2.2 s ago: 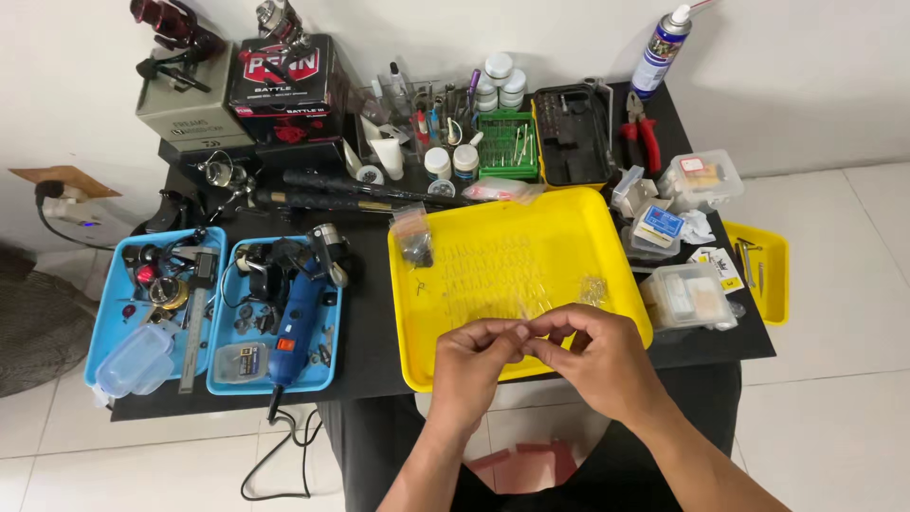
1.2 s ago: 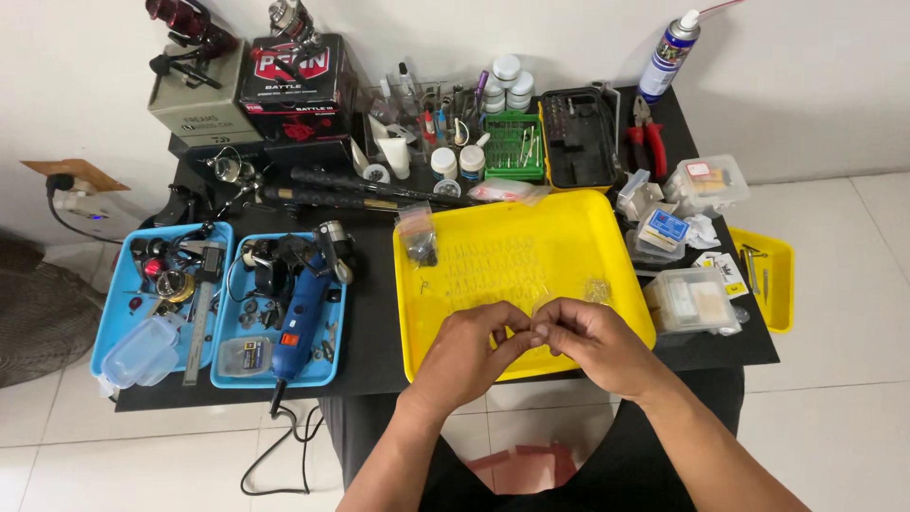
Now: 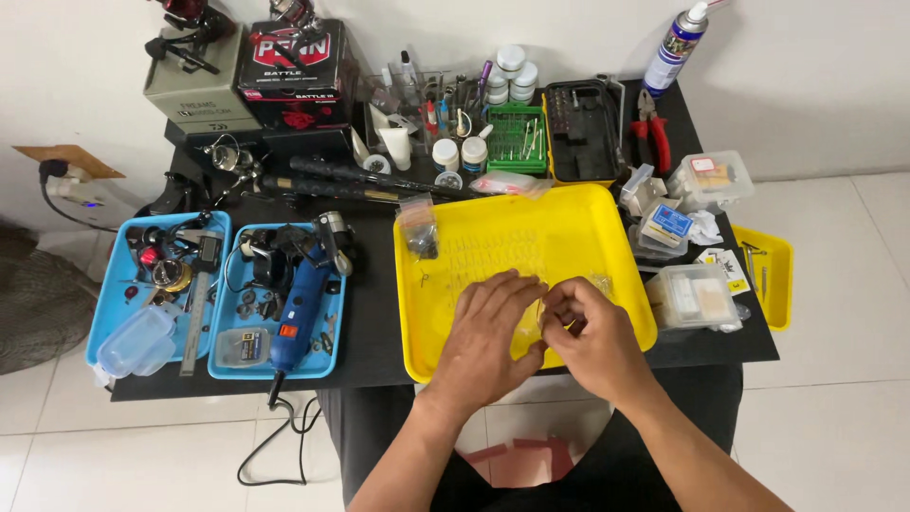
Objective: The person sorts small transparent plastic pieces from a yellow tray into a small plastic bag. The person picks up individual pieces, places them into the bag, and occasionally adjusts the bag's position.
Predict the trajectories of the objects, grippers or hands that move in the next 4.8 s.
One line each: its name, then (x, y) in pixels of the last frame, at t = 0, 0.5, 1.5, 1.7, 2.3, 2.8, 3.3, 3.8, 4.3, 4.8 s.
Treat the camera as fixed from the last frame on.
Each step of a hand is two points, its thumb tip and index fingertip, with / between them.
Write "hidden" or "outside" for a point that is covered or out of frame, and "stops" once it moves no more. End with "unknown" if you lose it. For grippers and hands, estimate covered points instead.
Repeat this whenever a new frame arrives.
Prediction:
small clear plastic bag: (533, 321) (529, 327) (527, 322) (520, 315) (500, 297) (504, 293) stops
left hand: (535, 344)/(545, 290) (544, 335)/(544, 296) (555, 335)/(541, 297) (547, 333)/(527, 296) (523, 316)/(493, 275) (526, 312)/(497, 273) stops
right hand: (545, 319)/(548, 305) (543, 312)/(547, 303) (543, 310)/(548, 296) (546, 301)/(541, 294) (530, 222)/(548, 219) (552, 218)/(555, 229) (544, 228)/(555, 241) (556, 221)/(561, 236) (557, 235)/(567, 244) (533, 251)/(528, 246)

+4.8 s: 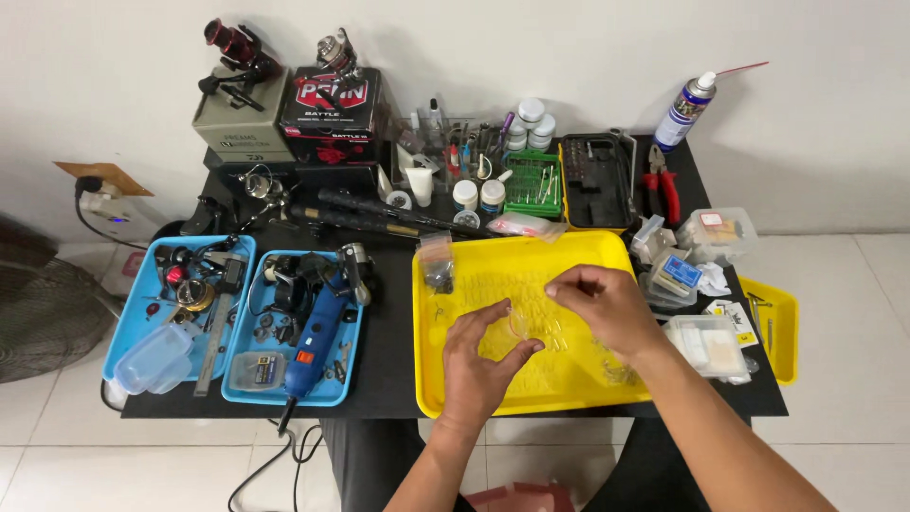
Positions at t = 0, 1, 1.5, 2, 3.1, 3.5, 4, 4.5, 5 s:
small clear plastic bag: (516, 326) (515, 324) (519, 329) (525, 342) (540, 356) (534, 356) (556, 373) (546, 367) (539, 397)
left hand: (538, 346)/(507, 307) (541, 338)/(505, 304) (540, 339)/(518, 299) (553, 340)/(528, 314) (558, 361)/(547, 330) (547, 373)/(549, 331) (549, 392)/(542, 380) (561, 410)/(534, 323) (567, 420)/(553, 381)
right hand: (548, 291)/(543, 286) (529, 318)/(526, 323) (535, 323)/(534, 316) (551, 331)/(540, 329) (546, 377)/(536, 353) (551, 366)/(541, 354) (557, 401)/(566, 394) (568, 386)/(546, 371) (567, 409)/(548, 399)

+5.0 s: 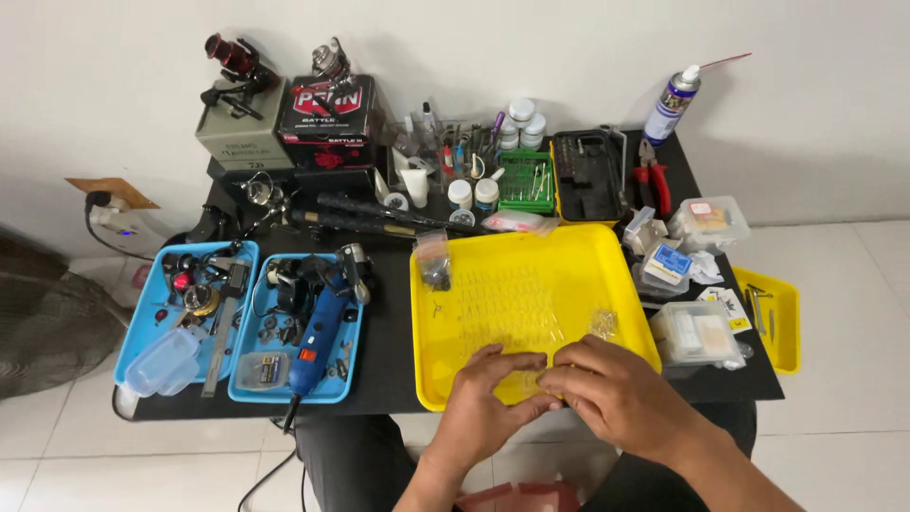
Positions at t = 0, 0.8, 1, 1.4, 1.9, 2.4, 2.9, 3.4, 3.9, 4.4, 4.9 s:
small clear plastic bag: (532, 381) (512, 359) (511, 357) (518, 333) (529, 336) (517, 338) (521, 331) (529, 331) (515, 339) stops
left hand: (559, 402)/(545, 365) (534, 380)/(518, 343) (533, 378)/(516, 340) (536, 353)/(521, 315) (548, 359)/(528, 315) (537, 357)/(518, 317) (541, 350)/(523, 310) (548, 350)/(528, 302) (533, 357)/(514, 317) (530, 354)/(512, 314) (537, 353)/(518, 312)
right hand: (559, 392)/(540, 383) (531, 260)/(547, 265) (530, 260)/(546, 266) (541, 267)/(539, 263) (549, 319)/(536, 314) (525, 260)/(544, 281) (532, 263)/(529, 264) (542, 322)/(530, 319) (523, 260)/(529, 272) (519, 263)/(521, 269) (522, 321)/(516, 319)

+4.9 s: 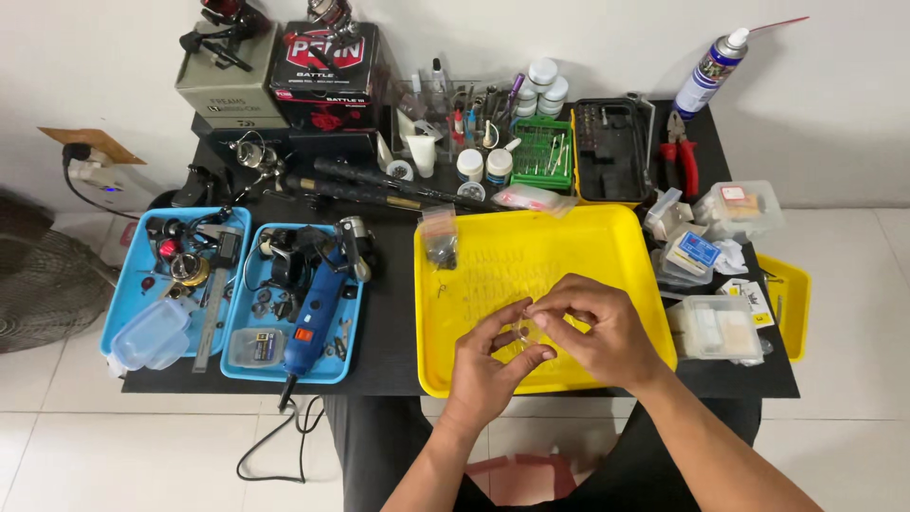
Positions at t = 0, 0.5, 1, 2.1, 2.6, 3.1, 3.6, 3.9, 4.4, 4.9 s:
small clear plastic bag: (528, 331) (510, 337) (505, 337) (512, 339) (501, 343) (504, 335) (510, 336) (504, 344) (497, 341) (512, 338)
left hand: (550, 351)/(530, 304) (532, 356)/(511, 313) (525, 355)/(507, 313) (534, 360)/(515, 317) (522, 362)/(502, 318) (526, 357)/(508, 313) (533, 358)/(514, 312) (526, 362)/(506, 318) (518, 361)/(498, 319) (533, 359)/(511, 313)
right hand: (537, 319)/(530, 315) (522, 243)/(531, 251) (520, 246)/(528, 257) (538, 254)/(538, 256) (509, 247)/(524, 259) (514, 286)/(511, 288) (535, 285)/(528, 288) (510, 242)/(516, 250) (504, 243)/(517, 263) (520, 328)/(515, 325)

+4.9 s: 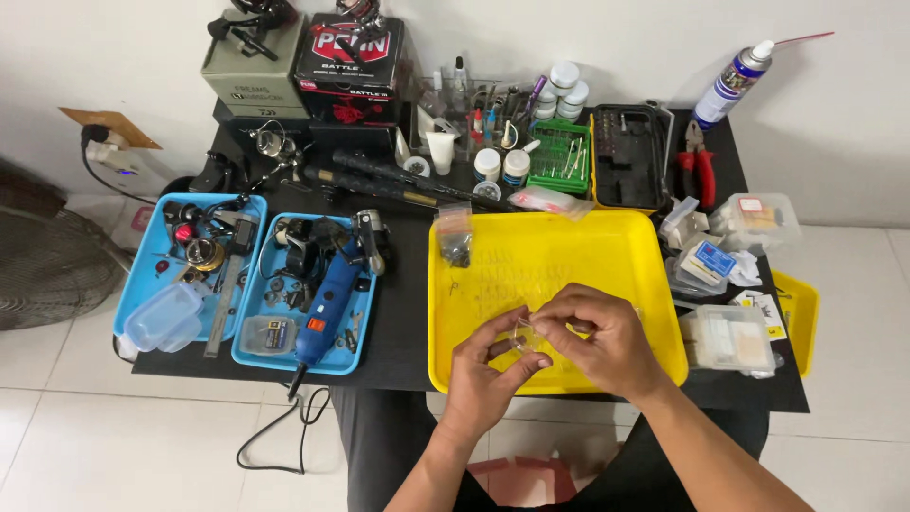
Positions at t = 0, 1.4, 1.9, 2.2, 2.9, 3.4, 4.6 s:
small clear plastic bag: (528, 337) (505, 332) (529, 312) (528, 311) (510, 321) stops
left hand: (547, 359)/(526, 312) (525, 351)/(506, 310) (553, 334)/(531, 285) (551, 333)/(529, 286) (532, 340)/(515, 300) (531, 331)/(508, 290) (532, 332)/(507, 291)
right hand: (538, 326)/(532, 323) (516, 243)/(529, 259) (542, 301)/(538, 305) (547, 284)/(542, 289) (501, 243)/(514, 258) (516, 241)/(516, 241) (506, 298)/(504, 301)

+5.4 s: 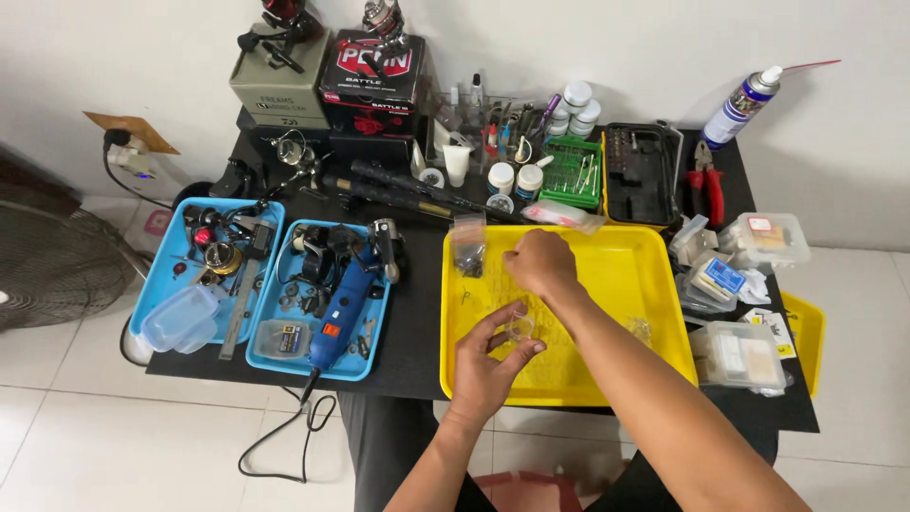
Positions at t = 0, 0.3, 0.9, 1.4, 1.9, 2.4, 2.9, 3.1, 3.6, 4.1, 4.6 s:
right hand: (506, 259)/(514, 260) (502, 263)/(516, 260) (532, 318)/(522, 318) (515, 264)/(517, 265) (500, 258)/(513, 269) (525, 297)/(519, 300) (532, 275)/(529, 275) (514, 263)/(518, 265) (489, 259)/(503, 270) (544, 292)/(538, 288) (556, 340)/(554, 314)

